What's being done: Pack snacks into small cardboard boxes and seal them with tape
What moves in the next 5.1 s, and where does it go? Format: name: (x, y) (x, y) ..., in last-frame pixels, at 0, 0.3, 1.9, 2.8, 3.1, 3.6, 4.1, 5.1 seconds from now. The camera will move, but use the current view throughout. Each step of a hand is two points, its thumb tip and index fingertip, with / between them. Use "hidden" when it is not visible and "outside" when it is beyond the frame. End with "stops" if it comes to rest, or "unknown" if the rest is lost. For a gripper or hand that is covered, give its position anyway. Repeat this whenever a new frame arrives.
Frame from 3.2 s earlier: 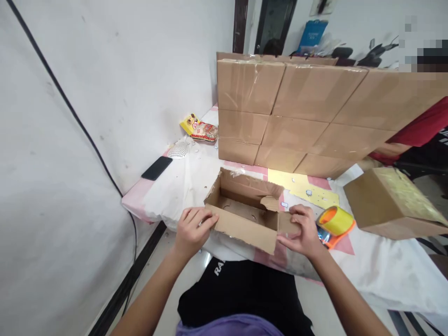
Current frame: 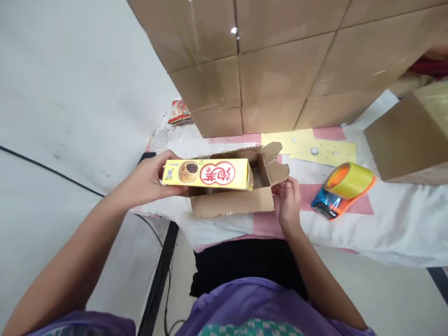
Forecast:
small cardboard box with printed flaps: hidden (232, 174) hidden (226, 172) (226, 181) (226, 171) (226, 176) (228, 183)
yellow snack carton: (206, 174) (230, 175) (227, 175) (227, 175) (227, 175) hidden hidden hidden
left hand: (187, 188)/(180, 169) (211, 188)/(206, 163) (188, 173)/(184, 149) (205, 160)/(206, 148) (193, 183)/(205, 166) (195, 168)/(205, 154) (223, 191)/(229, 181) (223, 193)/(225, 184)

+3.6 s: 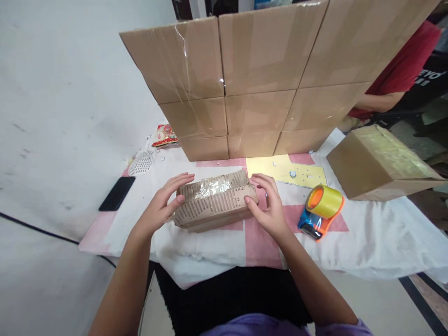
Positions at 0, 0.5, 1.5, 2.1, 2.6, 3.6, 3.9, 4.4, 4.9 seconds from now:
small cardboard box with printed flaps: (216, 200) (215, 201) (215, 206) (218, 210) (211, 210) stops
orange and blue tape dispenser with yellow roll: (321, 211) (321, 211) (316, 212) (315, 218) (305, 239) (332, 271) (399, 277) (347, 220) (348, 218)
strip of clear tape: hidden hidden hidden hidden hidden hidden hidden (261, 230) (278, 261)
left hand: (184, 198)/(194, 182) (213, 220)/(218, 209) (212, 223)/(214, 212) (211, 226)/(216, 214) (312, 263)/(303, 268) (302, 288)/(295, 287) (251, 252)/(249, 245) (261, 240)/(253, 218) (269, 269)/(263, 243)
right hand: (248, 198)/(250, 180) (242, 197)/(247, 174) (324, 211)/(315, 205) (325, 217)/(316, 211) (334, 249)/(308, 248) (402, 283)/(371, 282) outside/(447, 284) (396, 221)/(370, 212) (288, 262)/(291, 268)

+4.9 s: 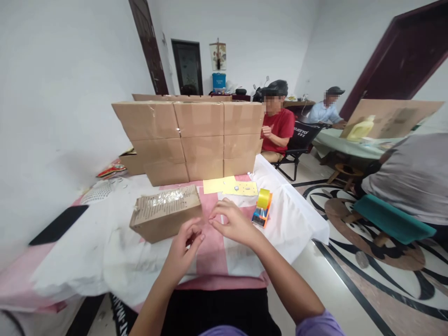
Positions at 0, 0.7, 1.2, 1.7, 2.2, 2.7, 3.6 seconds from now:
small cardboard box with printed flaps: (167, 213) (167, 213) (167, 209) (166, 211) (166, 214) (168, 209) (192, 199)
strip of clear tape: (206, 225) (180, 201) (182, 199) hidden hidden hidden hidden
left hand: (202, 235)/(200, 220) (183, 218)/(172, 204) (181, 217)/(178, 208) (186, 211)/(185, 201) (188, 210)/(190, 199) (194, 213)/(195, 202) (188, 227)/(190, 216)
right hand: (210, 221)/(210, 222) (189, 200)/(189, 204) (187, 191)/(189, 196) (187, 195)/(188, 184) (186, 192)/(187, 191) (190, 193)/(195, 193) (209, 227)/(227, 188)

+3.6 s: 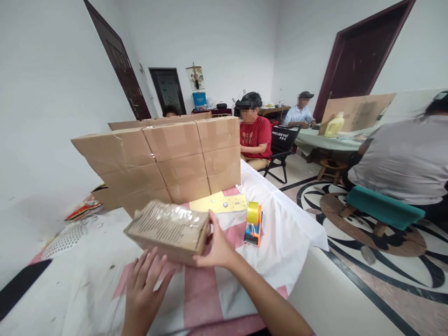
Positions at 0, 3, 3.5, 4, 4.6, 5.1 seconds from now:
small cardboard box with printed flaps: (170, 231) (254, 171) stops
small cardboard box with tape-covered flaps: (105, 197) hidden hidden (65, 213) (154, 219) (161, 225)

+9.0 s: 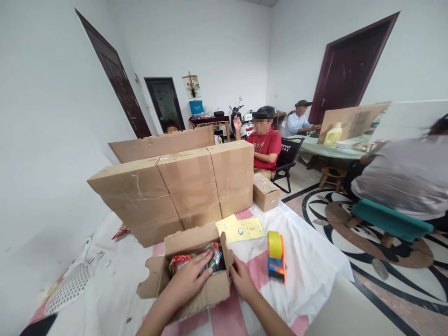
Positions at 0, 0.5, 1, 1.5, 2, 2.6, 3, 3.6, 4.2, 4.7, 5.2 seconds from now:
orange and blue tape dispenser with yellow roll: (277, 257) (277, 257) (277, 257) (277, 257) (277, 257) (277, 257) (277, 257) (277, 257) (275, 255) (275, 262) (267, 278)
small cardboard box with tape-covered flaps: (192, 273) (191, 274) (197, 275) (196, 282) (202, 284) (200, 283) (202, 283) (208, 289) (206, 285) (205, 283) (208, 286)
red and white snack bag: (196, 261) (197, 272) (197, 272) (197, 272) (197, 272) (197, 272) (197, 272) hidden hidden hidden hidden
left hand: (213, 269)/(215, 253) (134, 286)/(131, 270) (176, 317)/(170, 282) (167, 324)/(162, 293) (163, 316)/(159, 294) (171, 335)/(159, 312) (167, 311)/(160, 290) (180, 304)/(186, 287) (203, 308)/(200, 283) (206, 302)/(204, 284) (205, 304)/(201, 280)
right hand: (227, 263)/(225, 267) (228, 265)/(226, 265) (230, 267)/(224, 254) (234, 269)/(226, 258) (239, 264)/(231, 246) (224, 266)/(227, 235) (228, 253)/(225, 236) (232, 268)/(231, 266) (275, 246)/(275, 242) (272, 255)/(270, 251) (269, 267)/(262, 260)

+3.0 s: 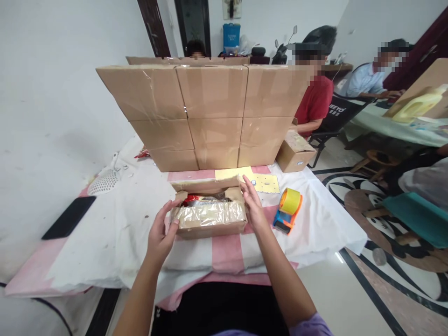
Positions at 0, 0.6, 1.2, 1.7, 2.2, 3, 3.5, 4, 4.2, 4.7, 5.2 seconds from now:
orange and blue tape dispenser with yellow roll: (288, 210) (288, 210) (288, 211) (286, 216) (273, 226) (266, 246) (274, 243) (282, 239) (285, 245) (284, 248) (284, 253)
left hand: (177, 218)/(173, 200) (189, 216)/(197, 204) (210, 226)/(210, 207) (213, 223)/(214, 209) (213, 224)/(212, 204) (264, 265)/(265, 270) (264, 271)/(262, 280) (269, 286)/(260, 293) (272, 291)/(262, 298) (269, 293)/(261, 298) (269, 297)/(266, 295)
right hand: (244, 191)/(243, 176) (244, 205)/(244, 203) (296, 201)/(295, 199) (290, 208)/(285, 205) (283, 217)/(274, 210) (285, 249)/(269, 253) unknown

